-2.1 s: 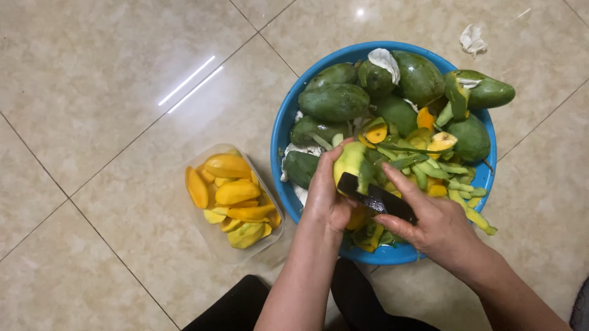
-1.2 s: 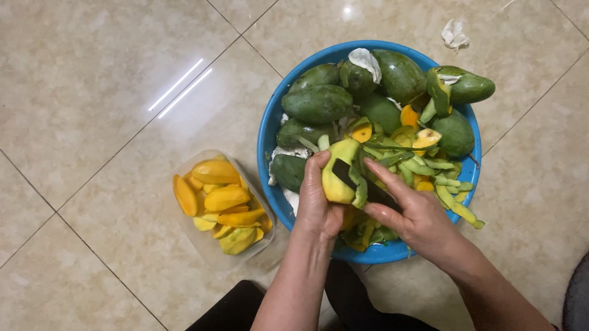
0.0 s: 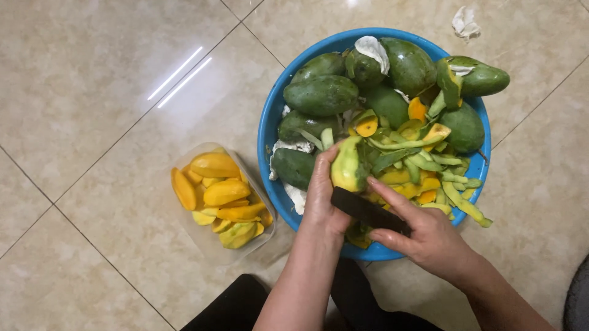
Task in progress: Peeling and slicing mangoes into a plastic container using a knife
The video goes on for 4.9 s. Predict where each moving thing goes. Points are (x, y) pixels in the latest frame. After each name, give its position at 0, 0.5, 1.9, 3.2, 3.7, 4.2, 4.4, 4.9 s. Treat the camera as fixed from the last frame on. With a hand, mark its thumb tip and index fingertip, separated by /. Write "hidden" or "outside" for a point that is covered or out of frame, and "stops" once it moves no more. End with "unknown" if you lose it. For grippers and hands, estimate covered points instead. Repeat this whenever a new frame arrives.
mango being peeled and sliced: (351, 165) (353, 167) (351, 172) (330, 160) (326, 165) (339, 164) (337, 161) (348, 154)
dark-bladed knife: (385, 219) (384, 206) (382, 184) hidden hidden hidden hidden (357, 217)
left hand: (333, 151)/(346, 142) (339, 154)/(351, 153) (340, 152)/(346, 136) (311, 140)/(322, 138) (309, 146)/(324, 148) (321, 151)/(341, 148) (318, 148)/(339, 144) (338, 145)/(356, 142)
right hand: (377, 241)/(371, 184) (371, 220)/(371, 172) (375, 199)/(370, 148) unknown

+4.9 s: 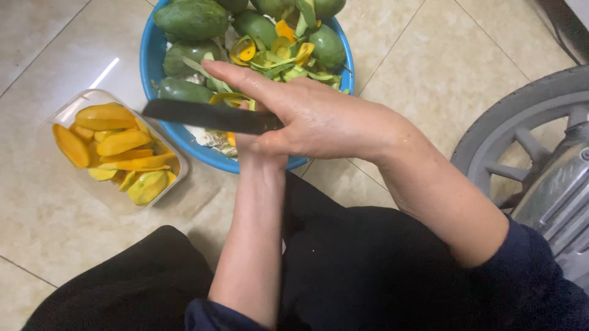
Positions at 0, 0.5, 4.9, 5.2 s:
mango being peeled and sliced: (254, 110) (263, 101) (265, 106) (254, 113)
dark-bladed knife: (248, 121) (253, 117) hidden (292, 135)
left hand: (243, 101)/(259, 97) (242, 101)/(261, 96) (236, 93)/(255, 90) (229, 107)/(247, 99)
right hand: (248, 144)/(212, 63) (276, 137)/(226, 61) (285, 10)/(281, 3) (302, 155)/(285, 102)

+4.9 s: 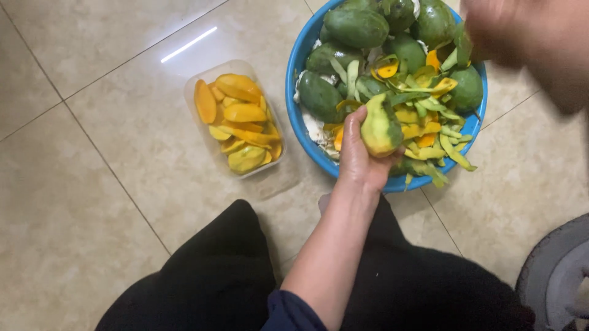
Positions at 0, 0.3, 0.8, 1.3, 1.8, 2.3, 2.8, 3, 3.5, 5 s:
mango being peeled and sliced: (381, 128) (367, 130) (380, 145) (383, 148) (388, 153) (385, 155) (368, 121) (376, 105) (368, 108) (372, 120)
dark-bladed knife: hidden (403, 166) (421, 166) (413, 171) (416, 170) (409, 141) (436, 151) (392, 157) (465, 165) (410, 165)
left hand: (361, 108)/(375, 109) (347, 117)/(363, 115) (366, 123)/(381, 123) (366, 128)/(373, 127) (374, 130)/(376, 134) (379, 128)/(379, 132) (355, 105)/(373, 106) (358, 93)/(379, 94) (350, 96)/(377, 93) (358, 108)/(375, 109)
right hand: (464, 53)/(463, 45) (406, 188)/(407, 132) (425, 186)/(409, 144) (397, 190)/(399, 144) (403, 185)/(410, 130) (405, 149)/(405, 117) (429, 155)/(440, 121) (364, 195)/(425, 113) (475, 126)/(498, 102) (399, 179)/(418, 131)

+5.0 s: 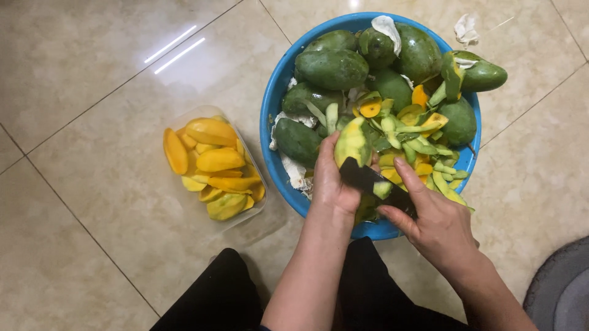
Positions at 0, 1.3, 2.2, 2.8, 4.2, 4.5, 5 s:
mango being peeled and sliced: (352, 145) (355, 172) (343, 161) (348, 164) (359, 155) (349, 151) (361, 168)
dark-bladed knife: (394, 196) (385, 165) (385, 206) (375, 187) (419, 193) (394, 205) (388, 158)
left hand: (336, 134)/(354, 133) (346, 146)/(353, 151) (330, 141)/(342, 138) (332, 148)/(343, 142) (349, 156)/(337, 121) (332, 140)/(344, 121) (349, 153)/(361, 132)
right hand: (383, 211)/(400, 159) (374, 181)/(380, 134) (377, 222)/(383, 168) (363, 200)/(374, 153) (429, 177)/(407, 148) (387, 220)/(391, 172) (385, 171)/(392, 134)

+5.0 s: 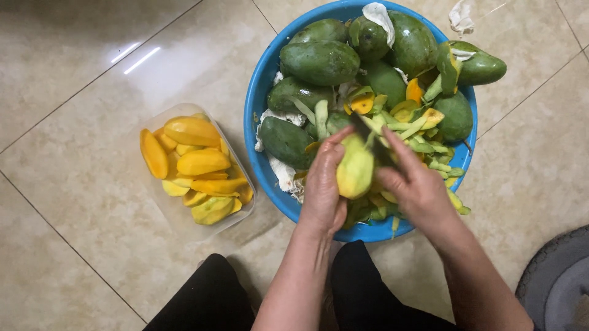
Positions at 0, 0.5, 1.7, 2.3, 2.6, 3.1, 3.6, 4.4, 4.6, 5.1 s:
mango being peeled and sliced: (355, 166) (335, 166) (214, 154) (285, 81) (247, 109) (250, 162) (249, 163) (253, 172) (253, 177) (254, 185)
dark-bladed knife: (384, 155) (416, 182) (410, 173) (408, 117) (358, 110) (282, 174) (273, 198) (276, 196) (277, 194) (277, 191)
left hand: (342, 152)/(355, 128) (319, 158)/(331, 130) (185, 149)/(208, 133) (264, 55)/(284, 57) (222, 91)/(244, 80) (225, 150)/(236, 133) (226, 148)/(236, 138) (228, 159)/(238, 144) (227, 165)/(239, 147) (229, 168)/(249, 152)
right hand: (381, 170)/(387, 129) (412, 170)/(389, 135) (409, 164)/(399, 137) (403, 119)/(426, 46) (346, 106)/(333, 49) (285, 179)/(267, 163) (273, 218)/(257, 167) (273, 214)/(260, 161) (272, 205)/(263, 158) (273, 205)/(262, 161)

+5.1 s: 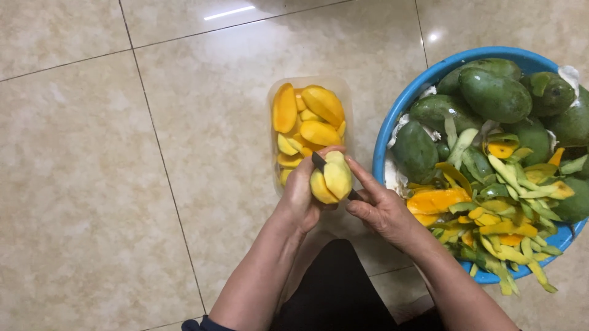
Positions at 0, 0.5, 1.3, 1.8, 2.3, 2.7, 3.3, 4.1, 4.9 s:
mango being peeled and sliced: (330, 178) (323, 180) (321, 188) (320, 194) (302, 197) (300, 182) (310, 182) (310, 186) (318, 197)
dark-bladed knife: (353, 195) (348, 191) (342, 184) (340, 187) (364, 209) (344, 234) (341, 224) (327, 207) (332, 185)
left hand: (318, 153)/(338, 147) (315, 157)/(335, 151) (312, 158)/(326, 168) (315, 169)/(323, 185) (297, 173)/(311, 175) (292, 161)/(318, 157) (303, 162)/(322, 156) (296, 163)/(317, 157) (308, 176)/(318, 182)
right hand: (347, 207)/(348, 161) (340, 202)/(339, 159) (339, 198)/(334, 158) (342, 203)/(336, 172) (355, 191)/(351, 172) (335, 250)/(334, 194) (331, 240)/(330, 188) (316, 222)/(319, 169) (324, 198)/(321, 164)

